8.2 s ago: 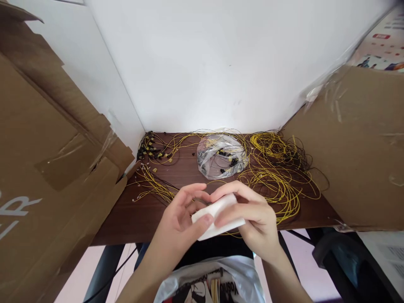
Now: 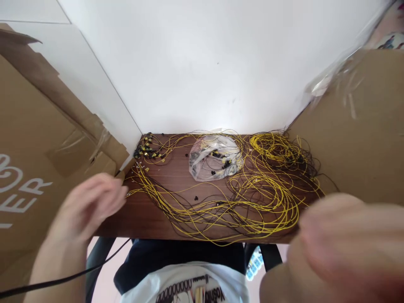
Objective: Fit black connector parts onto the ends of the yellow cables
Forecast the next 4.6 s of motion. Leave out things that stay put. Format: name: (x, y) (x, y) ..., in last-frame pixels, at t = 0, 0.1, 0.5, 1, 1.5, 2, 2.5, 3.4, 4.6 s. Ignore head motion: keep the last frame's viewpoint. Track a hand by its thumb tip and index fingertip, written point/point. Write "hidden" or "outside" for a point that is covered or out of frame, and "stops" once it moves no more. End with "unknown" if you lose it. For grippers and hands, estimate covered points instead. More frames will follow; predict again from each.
thin yellow cable: hidden hidden (198, 183) (198, 158) (200, 153) (203, 156) (187, 168) (178, 180) (172, 191)

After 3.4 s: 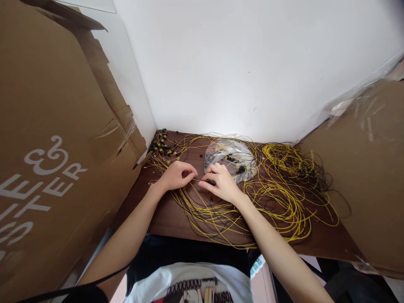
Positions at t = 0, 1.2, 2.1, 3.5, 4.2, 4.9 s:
thin yellow cable: (197, 179) (191, 189) (191, 190) (218, 173) (207, 177) (202, 189)
left hand: (195, 175)/(197, 177) (165, 159)/(176, 157) (164, 160)/(171, 155) (210, 179)/(212, 180) (206, 177)/(206, 180) (196, 166)/(196, 165)
right hand: (200, 184)/(202, 183) (198, 190)/(200, 194) (199, 189)/(201, 192) (233, 154)/(228, 154) (209, 178)/(208, 176) (206, 186)/(207, 187)

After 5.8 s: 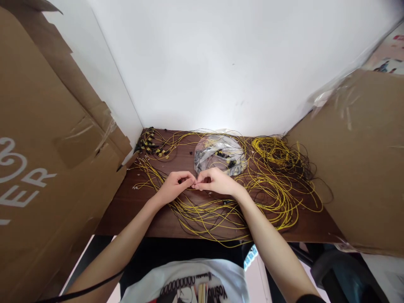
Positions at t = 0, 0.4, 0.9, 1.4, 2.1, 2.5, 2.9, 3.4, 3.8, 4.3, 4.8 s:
thin black cable: (194, 182) (196, 182) (195, 179) (196, 179) (195, 178) (194, 177) (194, 175) (192, 173) (191, 172) (191, 172) (196, 177)
left hand: (196, 179)/(197, 186) (194, 186)/(199, 184) (194, 177)/(196, 179) (196, 180)/(197, 181) (196, 180)/(198, 182) (192, 175)/(193, 178) (192, 173)/(194, 174) (185, 166)/(188, 166) (181, 163)/(182, 164) (179, 163)/(177, 155) (196, 178)/(198, 178)

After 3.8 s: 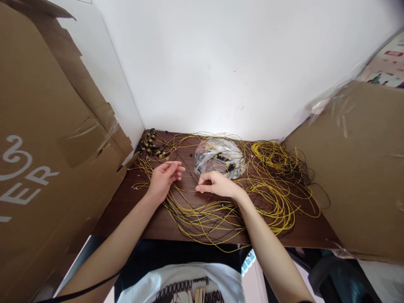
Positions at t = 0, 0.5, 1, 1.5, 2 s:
thin yellow cable: (193, 191) (192, 191) (194, 190) (203, 191) (203, 191)
thin black cable: (191, 174) (191, 175) (195, 180) (191, 166) (194, 168)
left hand: (181, 165)/(182, 166) (180, 165)/(177, 157) (195, 181)/(198, 181) (179, 163)/(177, 164) (187, 169)/(191, 169)
right hand: (196, 189)/(200, 191) (196, 188)/(200, 191) (196, 187)/(197, 187) (203, 174)/(202, 174) (201, 169)/(197, 170)

